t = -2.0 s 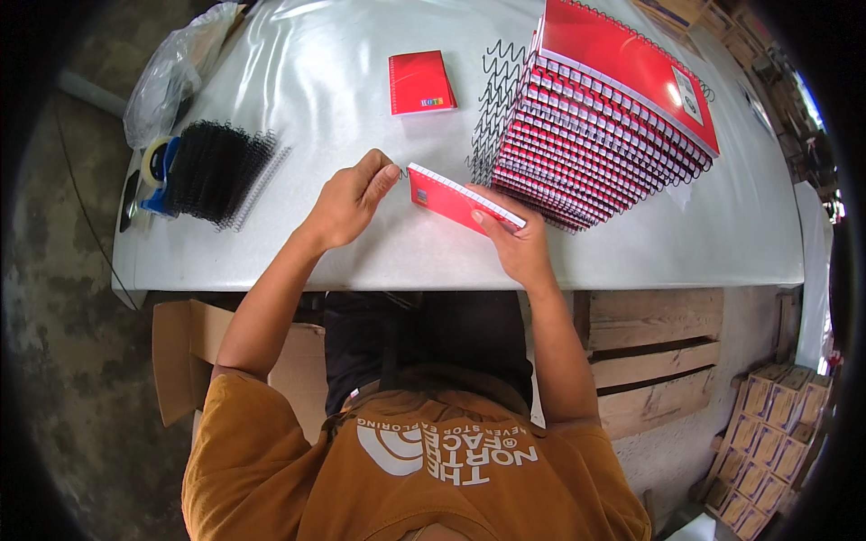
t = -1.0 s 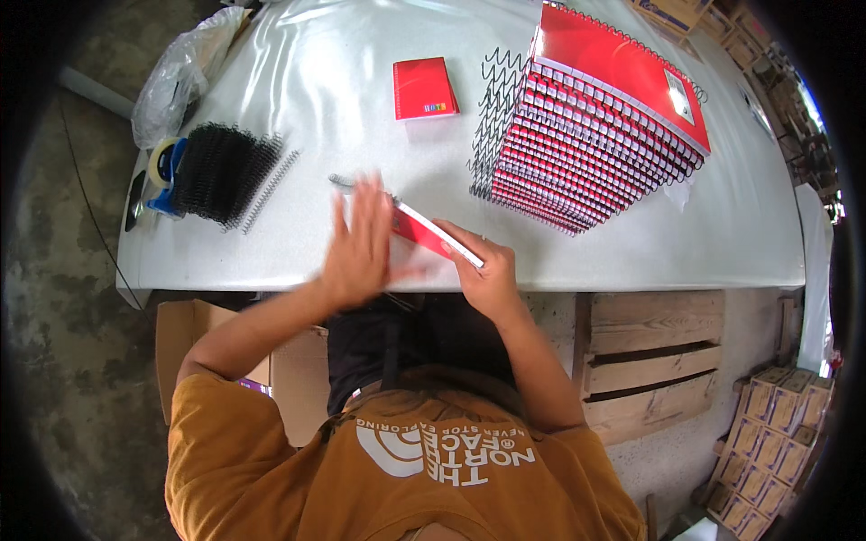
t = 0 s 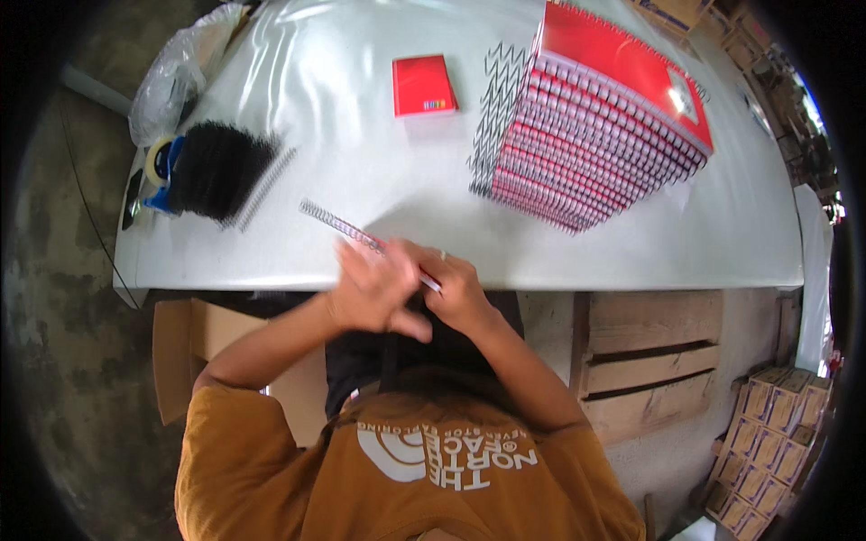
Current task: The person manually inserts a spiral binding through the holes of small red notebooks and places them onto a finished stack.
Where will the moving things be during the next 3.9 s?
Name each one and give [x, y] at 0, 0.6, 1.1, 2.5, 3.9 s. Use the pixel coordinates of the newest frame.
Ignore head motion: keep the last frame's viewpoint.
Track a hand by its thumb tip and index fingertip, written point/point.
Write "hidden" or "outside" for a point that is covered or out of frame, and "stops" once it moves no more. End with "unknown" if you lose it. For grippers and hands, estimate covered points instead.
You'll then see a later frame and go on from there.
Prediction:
small red notebook: [399, 262] [410, 246] [407, 239] [629, 66] [634, 70]
small red notebook: [424, 85] [424, 85] [424, 85] hidden [434, 212]
black spiral coil: [355, 233] [366, 228] [369, 229] [616, 94] [616, 96]
black spiral coil: [269, 188] [269, 188] [269, 188] [269, 188] [269, 157]
left hand: [427, 336]/[413, 244] [417, 258]/[429, 231] [432, 255]/[435, 234] [503, 3]/[502, 13] [271, 184]/[278, 170]
right hand: [413, 270]/[397, 241] [412, 256]/[402, 232] [410, 259]/[401, 239] [701, 137]/[704, 115] [451, 223]/[444, 201]

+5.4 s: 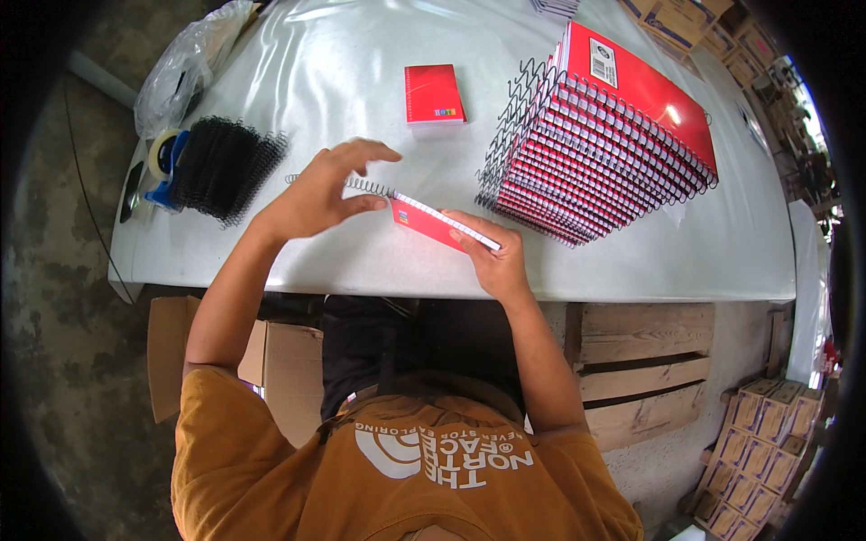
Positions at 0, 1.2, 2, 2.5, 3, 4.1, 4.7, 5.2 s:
small red notebook: [441, 226] [416, 275] [399, 248] [401, 246] [583, 156] [642, 84] stops
small red notebook: [433, 93] [433, 93] [433, 93] [433, 93] hidden [426, 99] [432, 226] [452, 215]
black spiral coil: [345, 183] [360, 232] [384, 234] [395, 239] [613, 100] [650, 55] stops
left hand: [381, 205]/[380, 191] [418, 327]/[387, 240] [444, 285]/[447, 250] [448, 258]/[463, 244] [522, 129]/[458, 33] [412, 135]/[420, 112] [252, 205]/[242, 200] [309, 201]/[321, 194]
right hand: [455, 235]/[445, 214] [414, 285]/[409, 253] [411, 267]/[453, 199] [427, 260]/[455, 192] [607, 208]/[676, 146] [542, 260]/[535, 218] [453, 234]/[449, 210] [467, 226]/[461, 202]

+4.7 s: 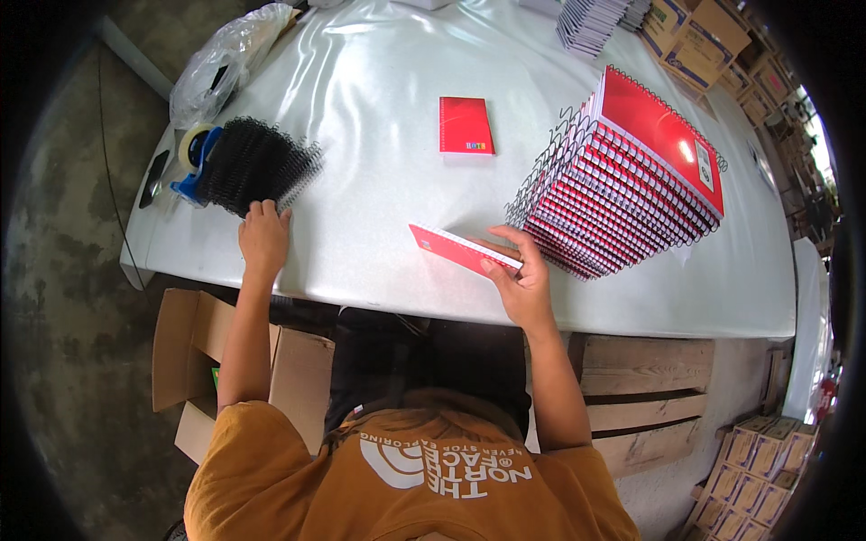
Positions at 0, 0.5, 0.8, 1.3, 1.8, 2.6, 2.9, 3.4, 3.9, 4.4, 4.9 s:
small red notebook: [463, 252] [480, 243] [484, 243] [487, 239] [482, 243] [477, 246] [473, 249] [456, 267] [441, 299] [436, 287] [424, 269]
black spiral coil: hidden [360, 207] [425, 242] [452, 265] [399, 217] [413, 217] [384, 233] [395, 202] [372, 257] [405, 258] [421, 253]
left hand: [284, 210]/[274, 203] [348, 214]/[359, 209] [413, 216]/[408, 222] [440, 260]/[429, 220] [408, 210]/[409, 207] [430, 208]/[411, 216] [431, 206]/[418, 214] [436, 289]/[432, 224] [418, 314]/[374, 212] [438, 370]/[447, 285] [467, 322]/[469, 265]
right hand: [481, 261]/[479, 239] [493, 255]/[489, 232] [492, 256]/[492, 236] [496, 253]/[497, 235] [491, 258]/[492, 239] [489, 257]/[486, 235] [485, 264]/[479, 240] [476, 284]/[467, 257] [449, 300]/[434, 277] [444, 300]/[439, 273] [442, 293]/[443, 276]

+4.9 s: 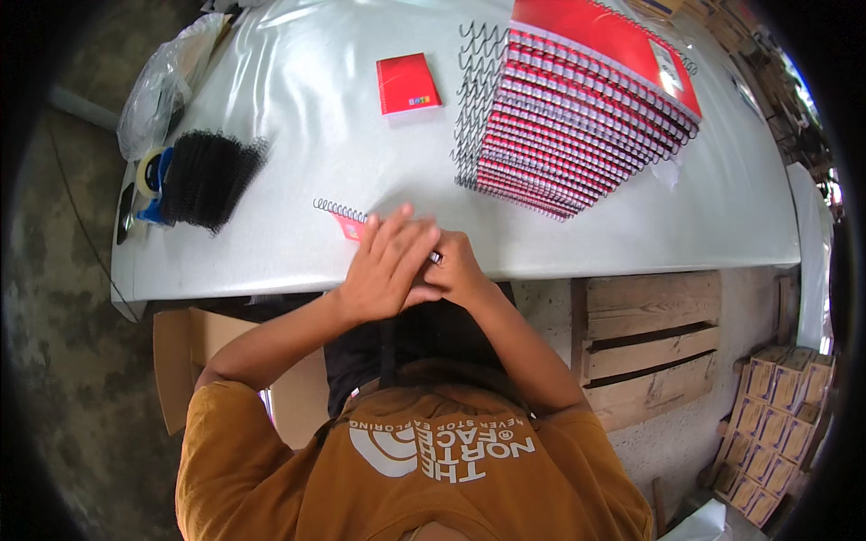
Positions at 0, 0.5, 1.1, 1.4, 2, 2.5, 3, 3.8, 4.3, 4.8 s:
small red notebook: [609, 41] [609, 41] [609, 41] [609, 41] [609, 41] [609, 41] [609, 41] [609, 41] [491, 13] hidden
small red notebook: [383, 238] [391, 222] [381, 227] [459, 247] hidden [704, 1] [623, 49] [609, 43] stops
black spiral coil: [636, 22] [636, 22] [636, 22] [636, 22] hidden hidden hidden hidden [512, 46] hidden
black spiral coil: [372, 223] [378, 212] [371, 220] [455, 215] hidden outside [627, 28] [617, 23] stops
left hand: [434, 286]/[423, 225] [422, 237]/[428, 221] [424, 249]/[430, 230] [463, 217]/[466, 162] unknown
right hand: [405, 260]/[403, 242] [400, 242]/[399, 219] [404, 249]/[404, 234] [509, 242]/[517, 201] unknown

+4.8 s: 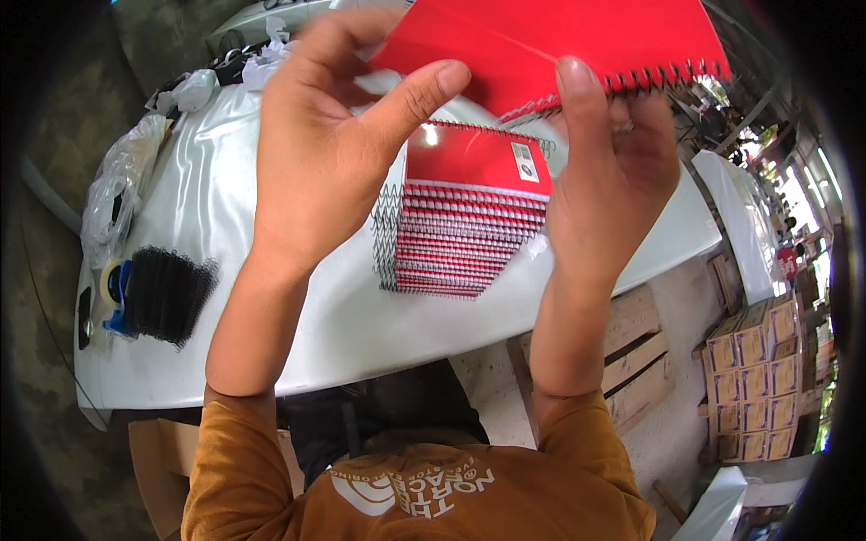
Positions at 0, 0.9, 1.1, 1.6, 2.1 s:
small red notebook: [555, 47] [480, 156] stops
small red notebook: [327, 202] [327, 202] [327, 202] [331, 358] [348, 323]
black spiral coil: [609, 87] [471, 179] stops
left hand: [435, 38]/outside [397, 137]/[386, 138] [331, 165]/[327, 148] [285, 341]/[296, 330] [204, 314]/[190, 302]
right hand: [556, 80]/[568, 47] [548, 180]/[558, 154] [566, 263]/[590, 219] [376, 351]/[342, 371] [360, 330]/[352, 294]

